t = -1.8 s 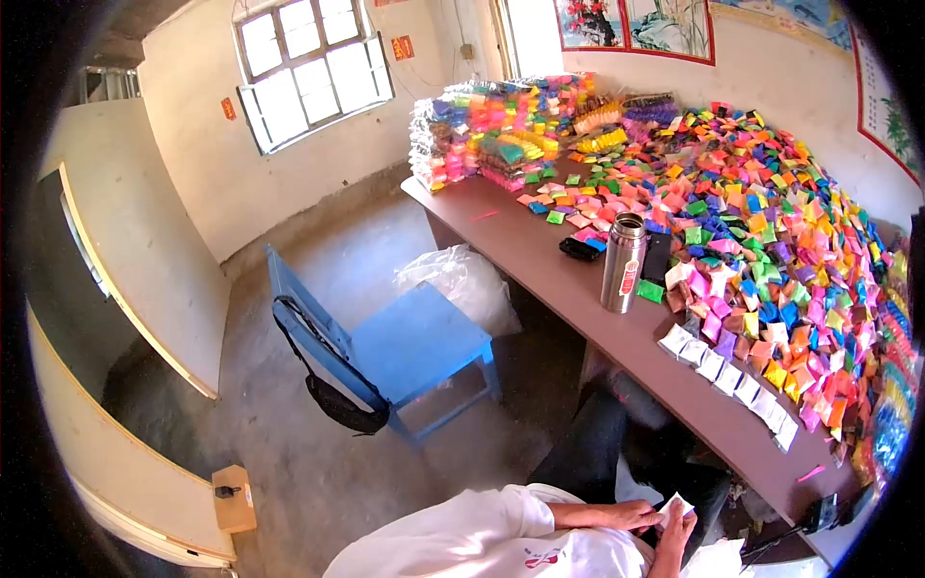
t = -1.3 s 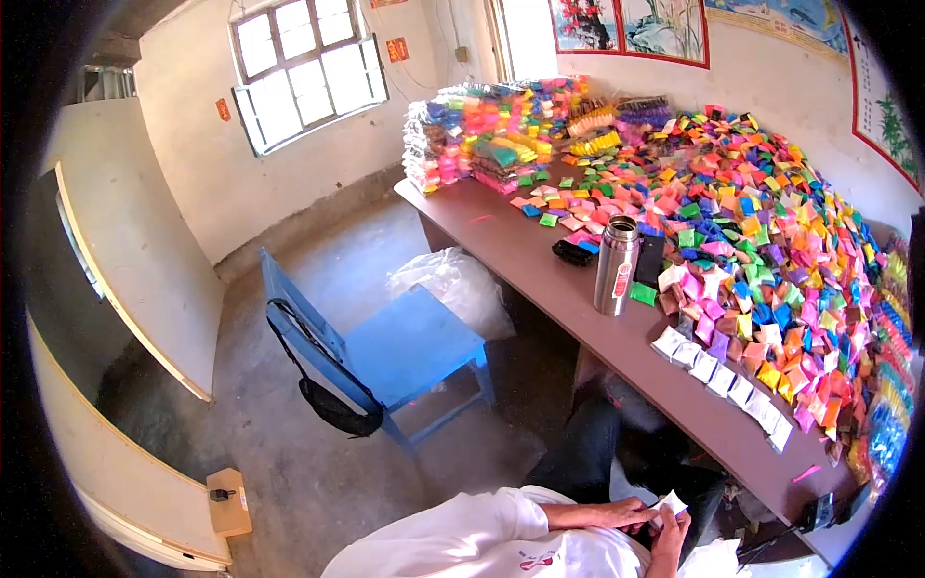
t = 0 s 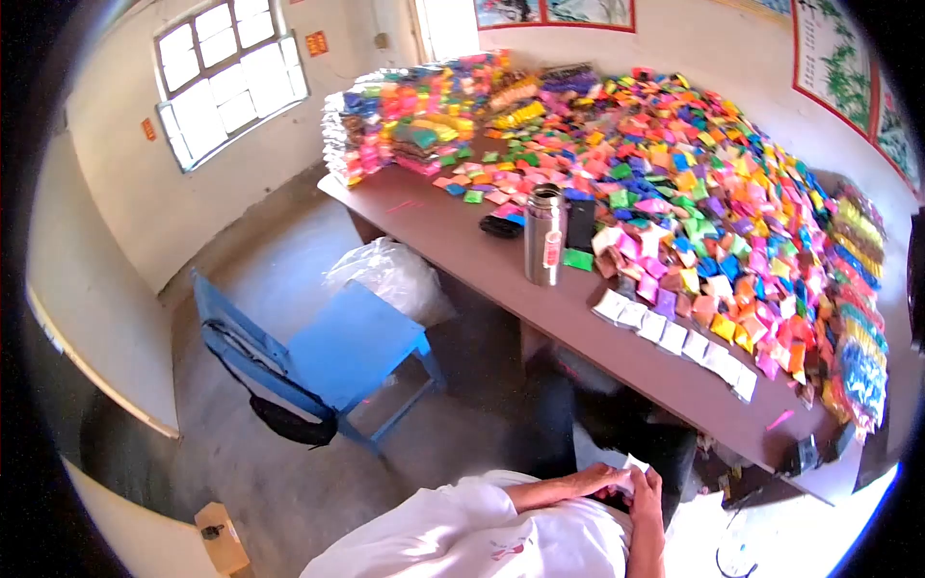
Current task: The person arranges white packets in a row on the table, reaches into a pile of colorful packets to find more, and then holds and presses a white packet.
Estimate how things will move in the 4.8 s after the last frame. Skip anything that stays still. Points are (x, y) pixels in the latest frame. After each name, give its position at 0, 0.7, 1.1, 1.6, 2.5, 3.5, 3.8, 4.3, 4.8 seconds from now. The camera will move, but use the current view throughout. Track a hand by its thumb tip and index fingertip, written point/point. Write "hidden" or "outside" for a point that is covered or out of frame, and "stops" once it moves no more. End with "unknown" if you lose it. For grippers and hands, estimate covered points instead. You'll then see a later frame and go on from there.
white packet: (636, 467) (631, 465) (635, 463) (766, 404) (760, 389) stops
left hand: (627, 469)/(615, 491) (630, 474)/(616, 489) (627, 470)/(617, 485) (625, 462)/(602, 485) (620, 458)/(600, 480) (614, 458)/(600, 477) (613, 457)/(601, 477) (611, 453)/(600, 473) (612, 444)/(599, 465)
right hand: (637, 469)/(635, 468) (638, 467)/(627, 469) (641, 467)/(637, 465) (771, 405)/(778, 409) (754, 387)/(766, 380) (719, 355)/(724, 353) (683, 335)/(692, 327) (659, 321)/(666, 310) (638, 315)/(640, 314)

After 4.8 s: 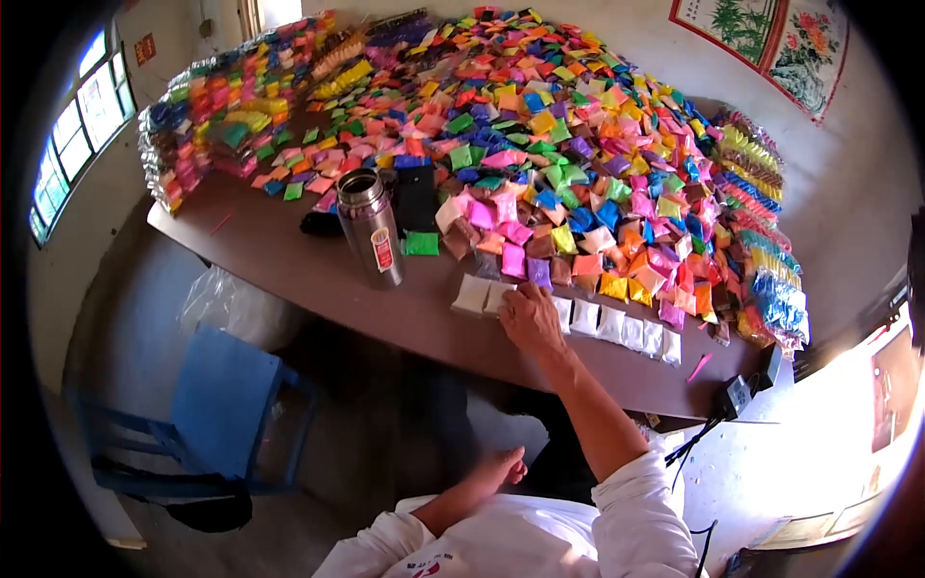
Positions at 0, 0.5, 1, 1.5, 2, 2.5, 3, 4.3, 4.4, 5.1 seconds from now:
left hand: (522, 446)/(516, 470) (509, 415)/(503, 436) (462, 378)/(462, 376) (486, 370)/(484, 364) (474, 383)/(468, 366) (475, 389)/(467, 372) unknown
right hand: (509, 306)/(512, 303) (511, 305)/(516, 299) (515, 307)/(521, 298) (515, 311)/(519, 299) (617, 225)/(637, 203) (605, 187)/(629, 160) (576, 189)/(583, 159) (605, 178)/(625, 166) (621, 184)/(630, 174) (670, 234)/(674, 228)

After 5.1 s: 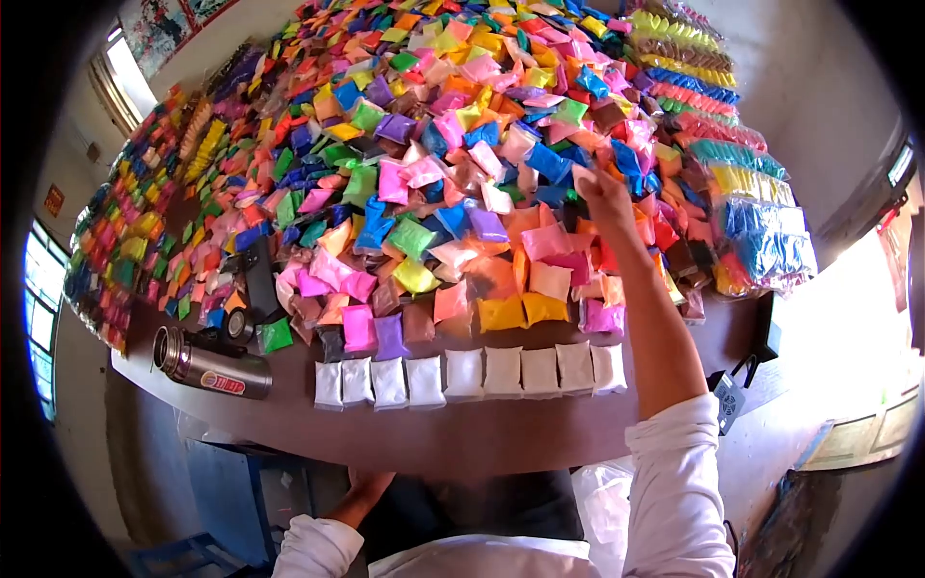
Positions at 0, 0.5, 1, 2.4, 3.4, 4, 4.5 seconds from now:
pale pink packet: (584, 179) (577, 312) (546, 268) hidden hidden hidden hidden
right hand: (577, 194)/(582, 182) (582, 312)/(569, 290) (569, 226)/(622, 198) (665, 259)/(680, 242) (675, 197)/(681, 195) (609, 150)/(628, 145) (560, 143)/(573, 137)

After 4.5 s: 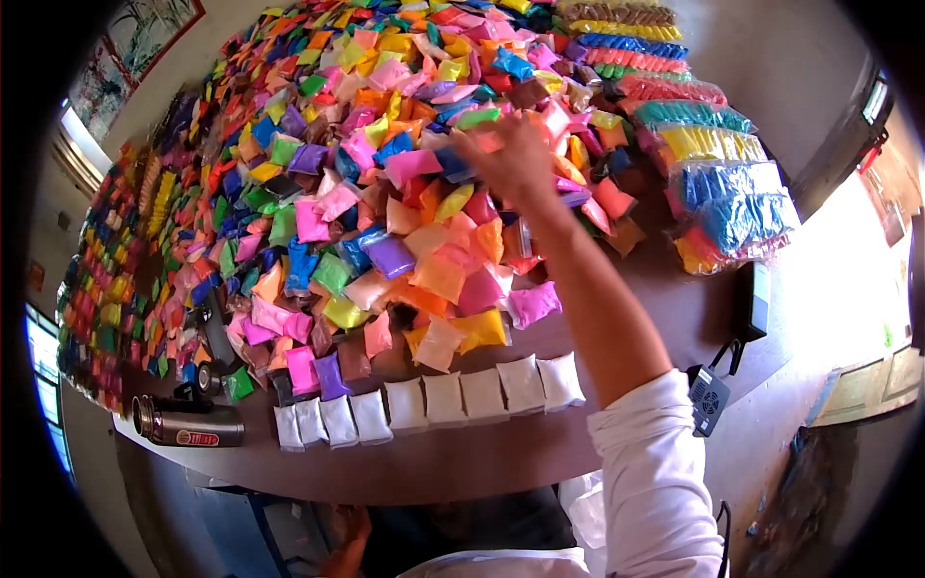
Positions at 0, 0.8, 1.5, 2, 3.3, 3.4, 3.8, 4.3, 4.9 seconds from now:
right hand: (461, 142)/(482, 131) (501, 105)/(531, 107) (427, 178)/(440, 141) (561, 109)/(558, 92) (446, 202)/(445, 148) (419, 230)/(415, 170) (473, 170)/(480, 129) (528, 78)/(526, 54) (456, 74)/(449, 69)

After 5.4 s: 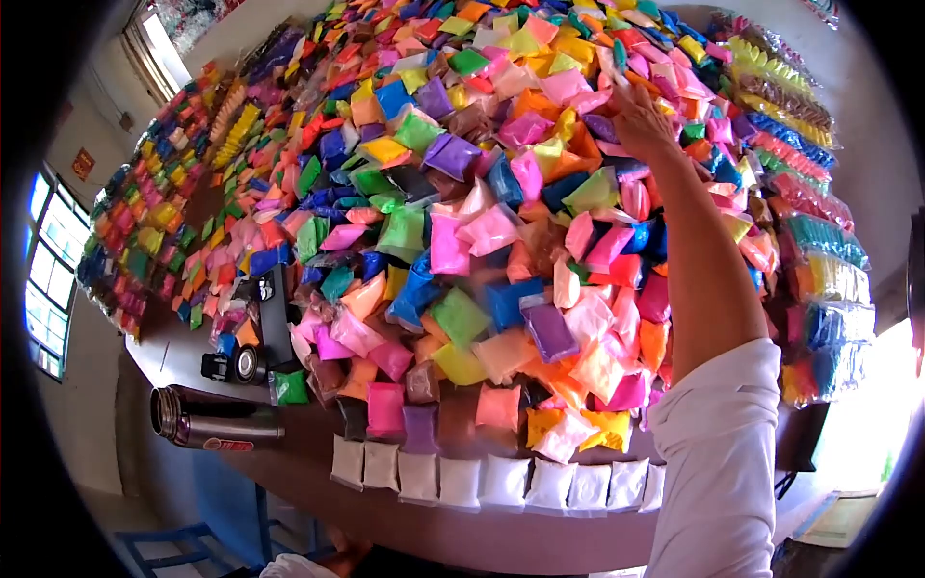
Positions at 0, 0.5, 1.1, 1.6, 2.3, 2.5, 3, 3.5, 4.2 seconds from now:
white packet: hidden (676, 106) (539, 540) outside outside outside outside outside outside
right hand: (617, 110)/(616, 86) (703, 113)/(692, 107) (559, 550)/(569, 539) outside outside outside outside outside outside

